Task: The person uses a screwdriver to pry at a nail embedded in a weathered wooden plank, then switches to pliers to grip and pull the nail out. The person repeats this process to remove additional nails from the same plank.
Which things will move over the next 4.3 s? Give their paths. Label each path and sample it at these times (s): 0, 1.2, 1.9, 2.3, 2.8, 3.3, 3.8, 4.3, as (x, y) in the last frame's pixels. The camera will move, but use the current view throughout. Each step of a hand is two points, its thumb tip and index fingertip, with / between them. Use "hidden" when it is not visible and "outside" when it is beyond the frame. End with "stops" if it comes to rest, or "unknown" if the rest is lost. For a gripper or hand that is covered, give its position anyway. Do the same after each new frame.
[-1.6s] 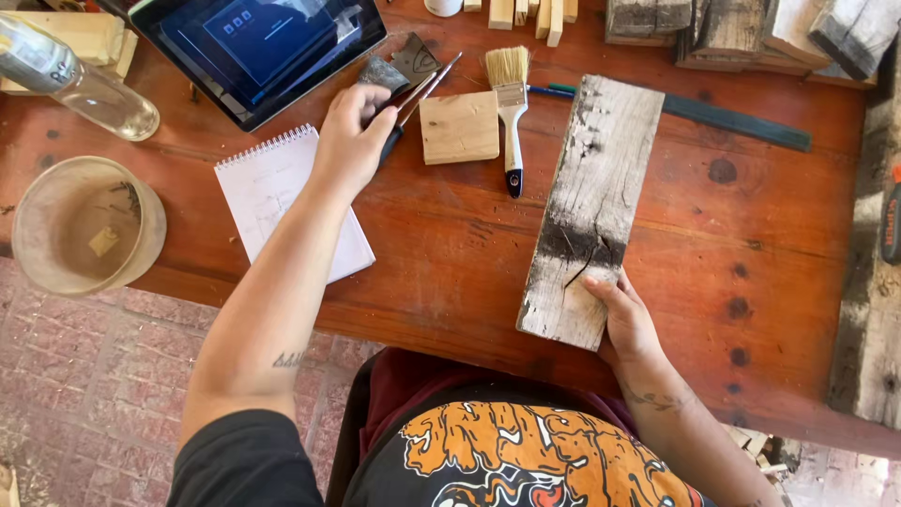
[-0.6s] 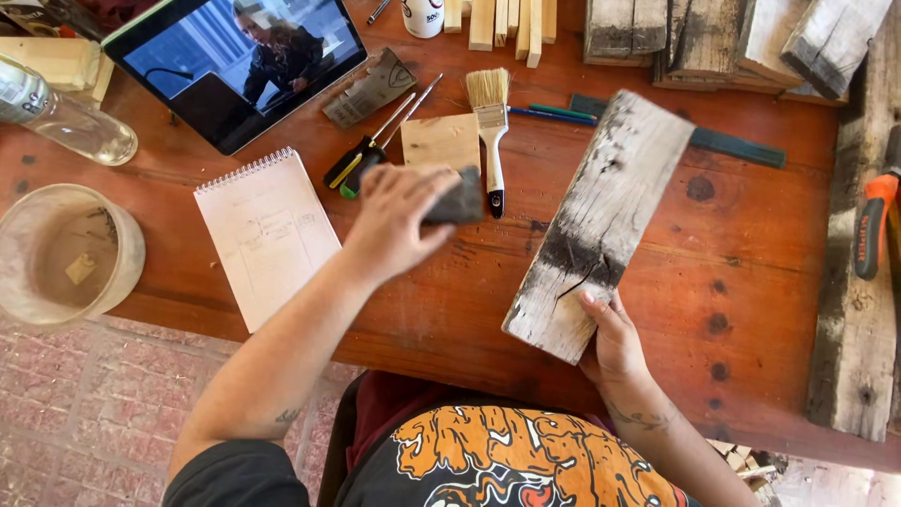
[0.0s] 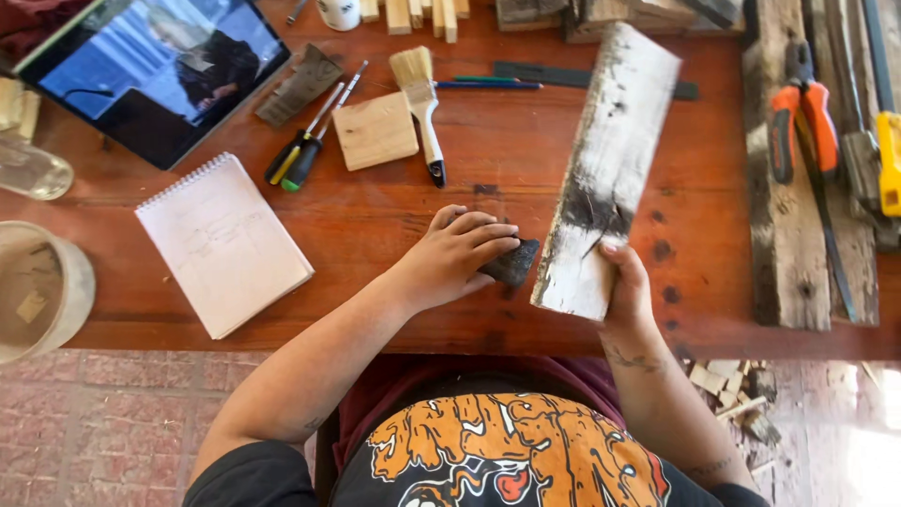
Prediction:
weathered wooden plank with dark stripe: (605, 176) (598, 166) (580, 191) (545, 231) (518, 235) (518, 235) (523, 251) (554, 261)
dark gray sandpaper piece: (507, 259) (493, 226) (466, 237) (347, 142) (328, 104) (317, 117) stops
left hand: (488, 281)/(512, 243) (505, 256)/(494, 210) (452, 250)/(452, 236) (311, 141)/(315, 138) (313, 123)/(304, 106) (421, 281)/(411, 232) (456, 321)/(451, 241) (480, 307)/(491, 231)
right hand: (597, 237)/(587, 222) (566, 245)/(581, 219) (592, 256)/(595, 231) (541, 288)/(543, 256) (508, 320)/(499, 322) (515, 283)/(502, 218) (541, 287)/(554, 207) (583, 310)/(599, 229)

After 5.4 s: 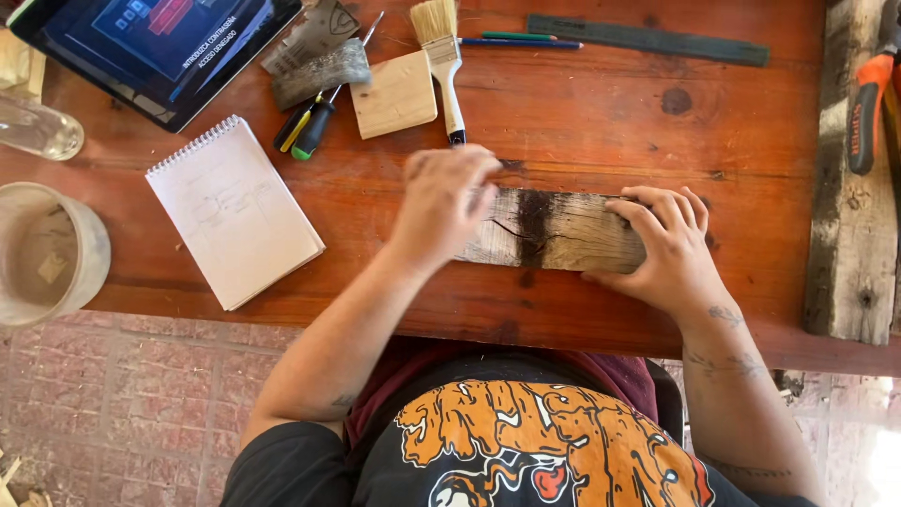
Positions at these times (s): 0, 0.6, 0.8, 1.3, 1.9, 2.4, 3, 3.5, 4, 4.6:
dark gray sandpaper piece: (320, 75) (320, 75) (320, 75) (321, 77) (344, 99) stops
green and black screwdriver: (332, 96) (337, 99) (341, 99) (335, 155) (394, 203) (481, 241) (462, 237) (486, 223) (608, 247) (618, 280)
yellow and black screwdriver: (313, 103) (314, 105) (314, 109) (314, 195) (405, 218) (491, 253) (587, 147) (602, 141) stops
left hand: (491, 188)/(498, 168) (341, 138)/(302, 105) (347, 146)/(303, 107) (340, 205)/(324, 176) (376, 265)/(395, 209) (463, 308)/(478, 252) (463, 266)/(475, 246) (512, 252)/(516, 237) (498, 274)/(501, 190) (502, 272)/(507, 194)
right hand: (587, 280)/(608, 204) (586, 277)/(605, 206) (588, 275)/(606, 205) (586, 274)/(605, 203) (557, 270)/(569, 227) (487, 249)/(469, 243) (580, 156)/(578, 139) (511, 306)/(526, 254) (614, 299)/(619, 261) (636, 318)/(631, 288)

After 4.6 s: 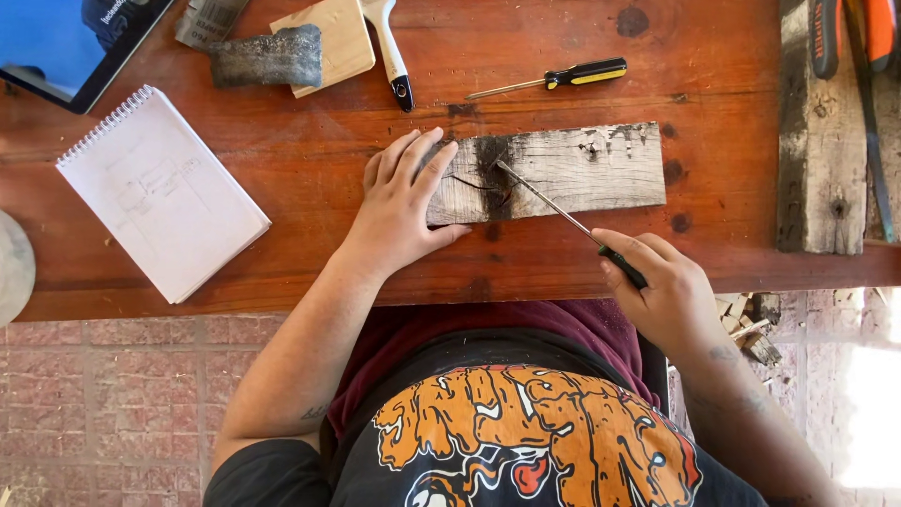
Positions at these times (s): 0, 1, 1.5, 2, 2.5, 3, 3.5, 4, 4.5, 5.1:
green and black screwdriver: (580, 228) (573, 236) (576, 214) (559, 236) (558, 239) (536, 246) (533, 248) (559, 223) (554, 213) (548, 209)
right hand: (602, 265)/(594, 235) (599, 255)/(577, 237) (606, 247)/(589, 220) (576, 250)/(547, 221) (561, 269)/(549, 274) (533, 271)/(526, 270) (524, 294)/(526, 282) (574, 250)/(588, 248) (578, 245)/(586, 234) (597, 247)/(577, 223)

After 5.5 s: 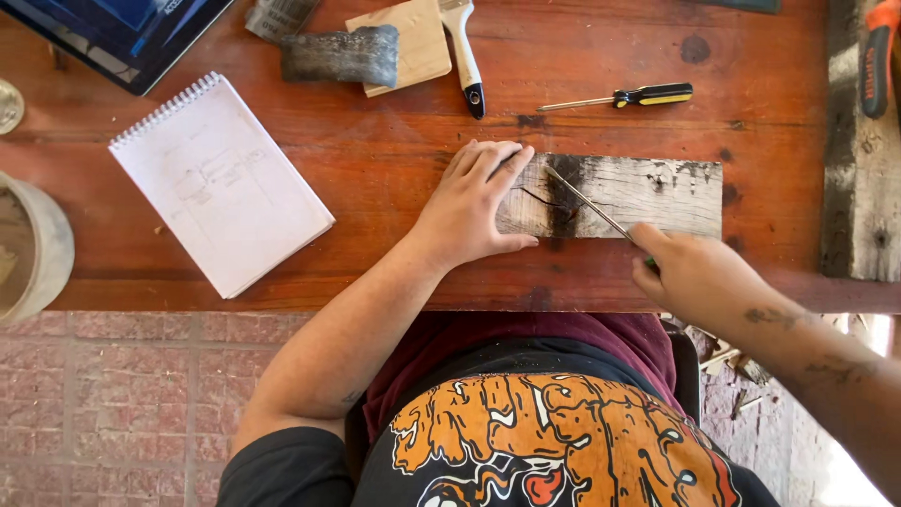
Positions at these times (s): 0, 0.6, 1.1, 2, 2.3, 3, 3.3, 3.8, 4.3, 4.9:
green and black screwdriver: (622, 232) (607, 231) (600, 228) (593, 217) (592, 219) (614, 210) (651, 149) (664, 108) stops
orange and gray pliers: (881, 49) (881, 49) (881, 49) (881, 49) (881, 49) (881, 49) (881, 49) outside outside (637, 189)
left hand: (536, 245)/(529, 148) (538, 242)/(532, 147) (530, 246)/(533, 148) (531, 249)/(560, 154) (537, 252)/(563, 161) (537, 251)/(569, 153) (528, 244)/(571, 148) (585, 209)/(600, 140) (559, 189)/(567, 129) (587, 221)/(603, 161)
right hand: (639, 264)/(644, 252) (635, 268)/(607, 230) (615, 254)/(596, 216) (622, 269)/(592, 220) (617, 273)/(590, 219) (638, 252)/(616, 203) (675, 167)/(667, 148) (864, 76)/outside (846, 50)/(882, 65) (615, 225)/(664, 198)

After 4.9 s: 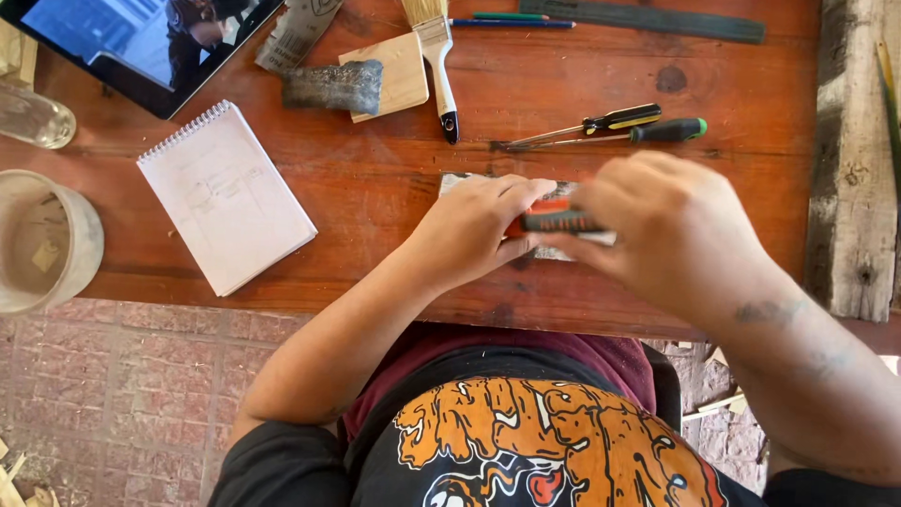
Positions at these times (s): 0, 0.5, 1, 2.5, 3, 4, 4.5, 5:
orange and gray pliers: (549, 214) (513, 149) (493, 172) (599, 137) (569, 136) (564, 151) (561, 155) (547, 154)
left hand: (534, 242)/(547, 186) (510, 159)/(509, 161) (483, 195)/(478, 196) (514, 222)/(519, 168) (530, 234)/(536, 167) (520, 251)/(512, 184) (520, 252)/(512, 183) (519, 277)/(514, 176)
right hand: (540, 247)/(588, 223) (599, 178)/(622, 142) (552, 102)/(543, 116) (682, 71)/(692, 42) (612, 42)/(611, 50) (618, 74)/(609, 106) (591, 90)/(599, 98) (544, 77)/(552, 88)

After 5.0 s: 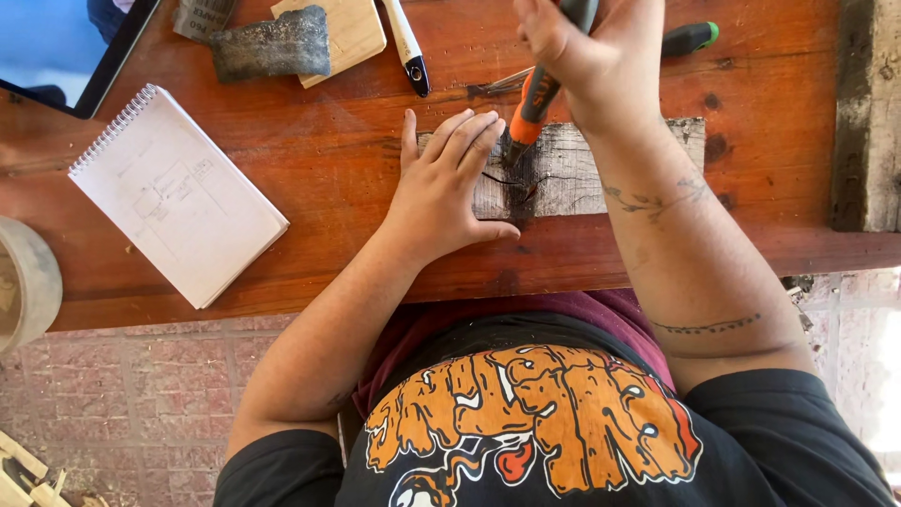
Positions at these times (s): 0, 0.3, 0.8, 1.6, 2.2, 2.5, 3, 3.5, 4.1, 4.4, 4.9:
orange and gray pliers: (538, 99) (509, 99) (461, 220) (483, 202) (567, 68) (564, 63) (540, 194) (588, 183) (543, 168) (524, 140) (504, 133)
left hand: (520, 241)/(499, 127) (518, 228)/(494, 129) (486, 173)/(497, 125) (490, 180)/(496, 120) (515, 227)/(496, 124) (517, 228)/(494, 115) (511, 215)/(495, 118) (516, 226)/(494, 118) stops
right hand: outside/(534, 9) (458, 81)/(498, 55) (392, 274)/(406, 270) (417, 277)/(406, 265) outside outside (550, 266)/(532, 260) (680, 227)/(629, 192) (560, 200)/(512, 155) (525, 168)/(503, 120) (492, 149)/(468, 113)

